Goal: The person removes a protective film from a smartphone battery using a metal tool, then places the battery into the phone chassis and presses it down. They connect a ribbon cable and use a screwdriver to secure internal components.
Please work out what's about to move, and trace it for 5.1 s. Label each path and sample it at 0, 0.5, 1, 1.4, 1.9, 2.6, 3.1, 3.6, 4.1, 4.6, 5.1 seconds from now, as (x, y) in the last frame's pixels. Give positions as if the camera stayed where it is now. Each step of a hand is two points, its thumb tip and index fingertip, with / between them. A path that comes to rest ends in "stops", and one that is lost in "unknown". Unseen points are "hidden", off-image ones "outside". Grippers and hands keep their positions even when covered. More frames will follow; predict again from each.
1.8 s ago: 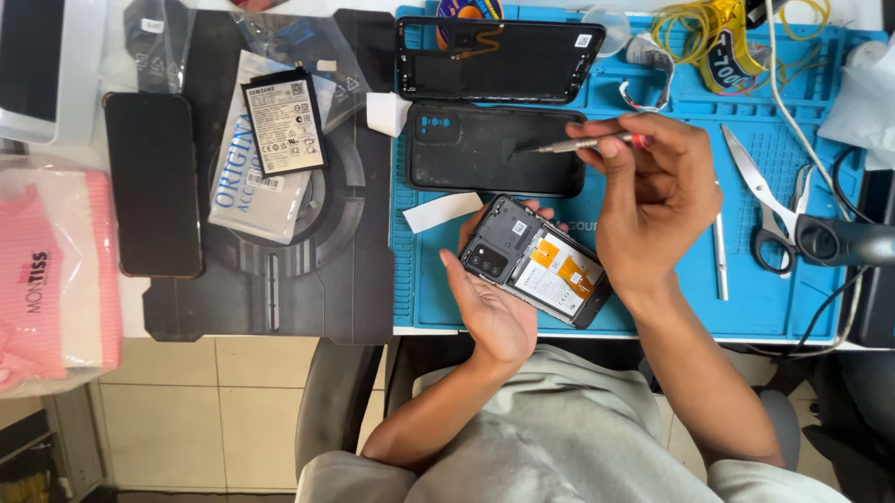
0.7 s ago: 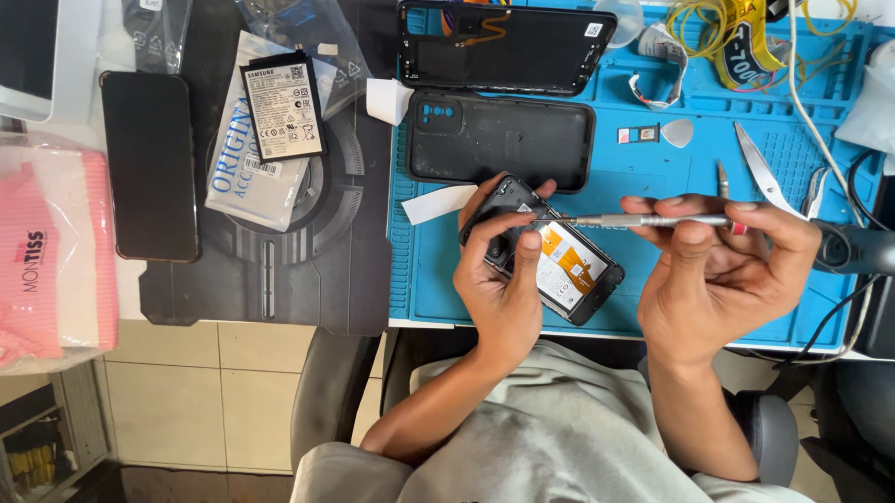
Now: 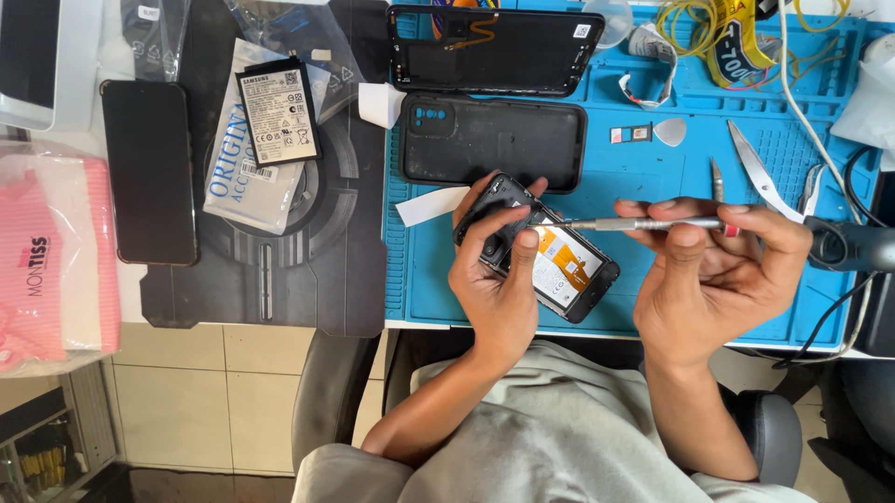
silver precision screwdriver with red cap: (636, 224) (636, 225) (627, 212) (595, 191) (594, 189) (598, 193) (567, 206) (567, 191) (569, 186) (587, 215) (578, 224)
left hand: (534, 228)/(533, 214) (532, 227)/(536, 222) (489, 231)/(499, 225) (489, 233)/(499, 225) (491, 232)/(501, 226) (495, 232)/(506, 227) (504, 230)/(513, 230) (500, 229)/(509, 227) (498, 226)/(511, 228) (499, 227)/(516, 230) (505, 229)/(523, 224)
right hand: (689, 225)/(725, 220) (689, 227)/(727, 223) (669, 214)/(706, 206) (636, 192)/(671, 188) (633, 190)/(668, 187) (638, 196)/(673, 193) (557, 222)/(555, 186) (554, 194)/(579, 153) (580, 183)/(600, 149) (607, 202)/(656, 166) (595, 209)/(635, 178)

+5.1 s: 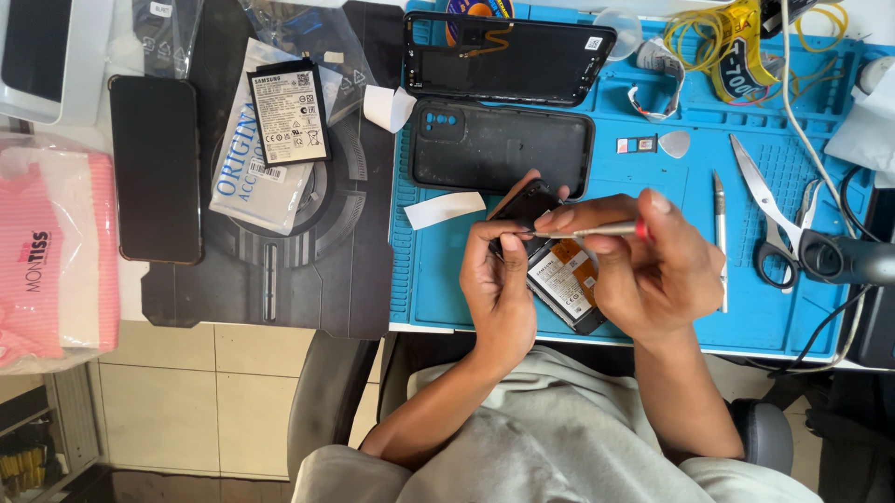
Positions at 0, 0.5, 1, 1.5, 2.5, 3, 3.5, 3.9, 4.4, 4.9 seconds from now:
silver precision screwdriver with red cap: (587, 231) (595, 222) (579, 212) (573, 214) (560, 222) (609, 145) (588, 137) (590, 196) (556, 231) (557, 235)
left hand: (513, 234)/(530, 231) (505, 236)/(521, 205) (523, 235)/(471, 177) (522, 237)/(473, 178) (531, 242)/(494, 181) (535, 244)/(511, 193) (533, 245)/(493, 207) (527, 231)/(489, 199) (533, 237)/(504, 185) (527, 232)/(505, 185)
right hand: (602, 217)/(647, 187) (609, 212)/(671, 180) (598, 200)/(634, 165) (582, 201)/(614, 172) (557, 244)/(568, 200) (634, 136)/(654, 116) (606, 127)/(626, 100) (625, 191)/(659, 161) (590, 231)/(606, 213) (589, 231)/(604, 218)

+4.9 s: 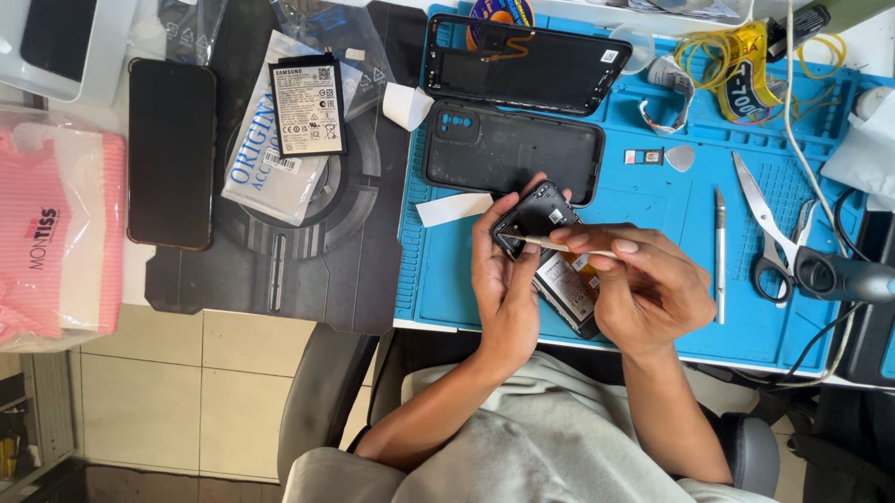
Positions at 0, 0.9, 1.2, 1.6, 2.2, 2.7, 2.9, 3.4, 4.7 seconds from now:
left hand: (538, 242)/(520, 194) (503, 238)/(513, 186) (501, 238)/(516, 189) (502, 240)/(511, 186) (500, 237)/(510, 186) (512, 247)/(510, 182) (506, 242)/(510, 183) stops

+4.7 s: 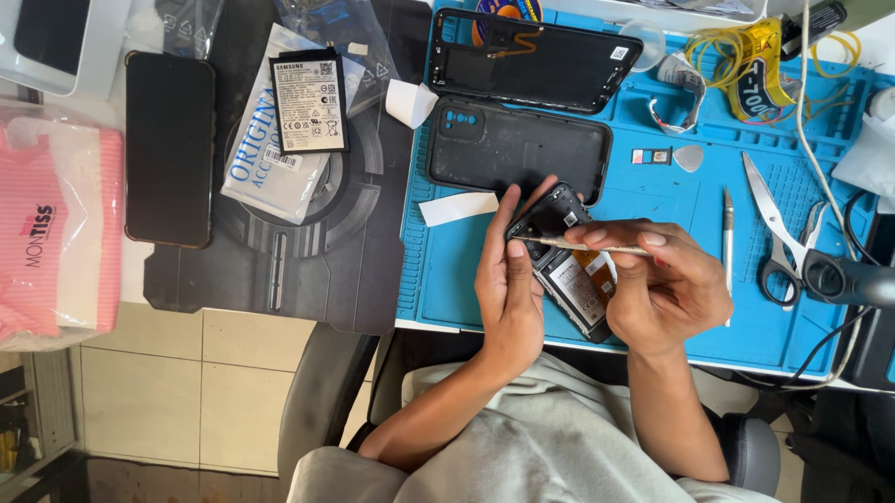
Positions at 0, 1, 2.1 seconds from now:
silver precision screwdriver with red cap: (585, 246) (570, 268) (631, 159)
left hand: (515, 239)/(516, 184) (548, 252)/(523, 187) (536, 257)/(522, 190)
right hand: (623, 246)/(647, 227) (544, 280)/(573, 251) (653, 162)/(677, 154)

